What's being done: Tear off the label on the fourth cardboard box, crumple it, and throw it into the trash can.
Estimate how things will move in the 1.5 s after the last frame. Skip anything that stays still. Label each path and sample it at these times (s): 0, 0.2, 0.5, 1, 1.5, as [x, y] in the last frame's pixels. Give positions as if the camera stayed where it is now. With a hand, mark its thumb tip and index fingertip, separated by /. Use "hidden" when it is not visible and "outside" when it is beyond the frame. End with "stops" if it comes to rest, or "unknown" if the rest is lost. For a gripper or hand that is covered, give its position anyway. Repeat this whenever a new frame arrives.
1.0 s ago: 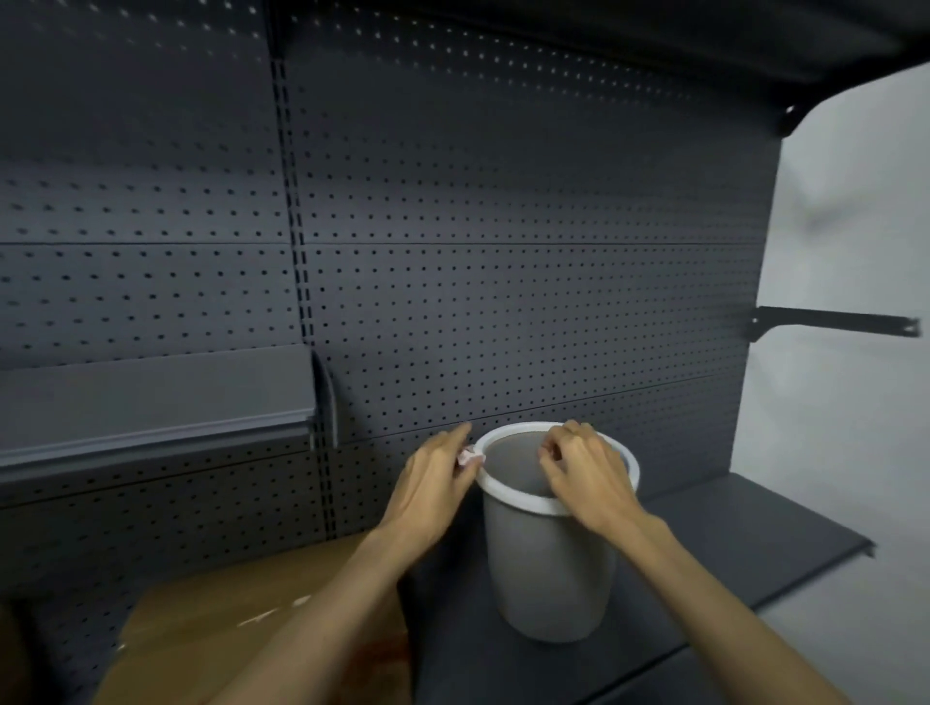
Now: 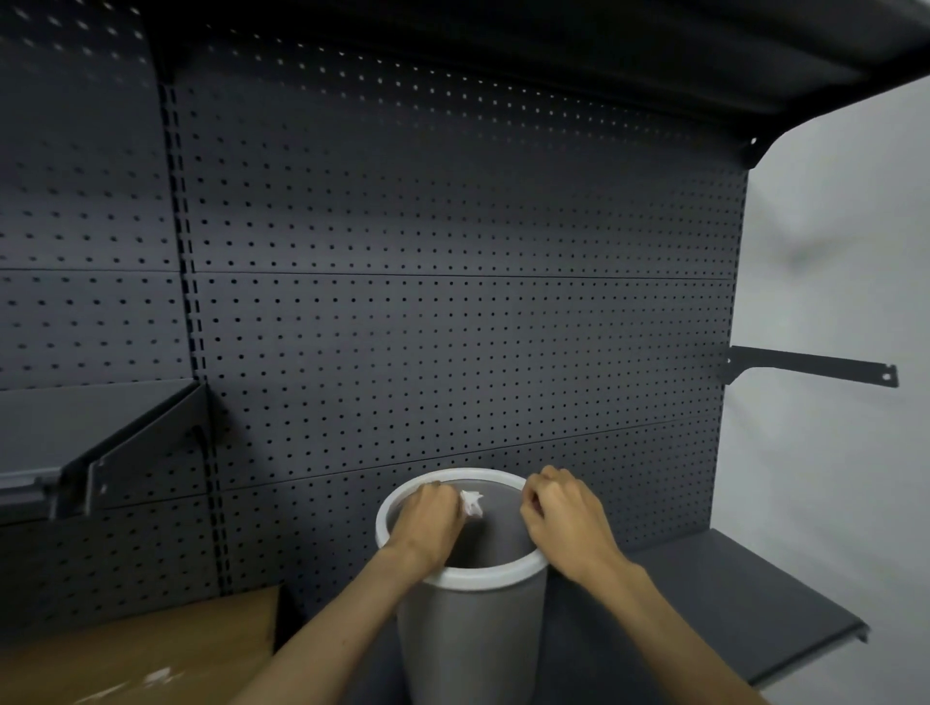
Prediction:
crumpled white label: [472, 503] [479, 503] [486, 507] [481, 526] [487, 530]
left hand: [452, 505]/[452, 521] [477, 508]/[452, 527] [486, 505]/[473, 517] [475, 512]/[468, 516] [471, 516]/[467, 529]

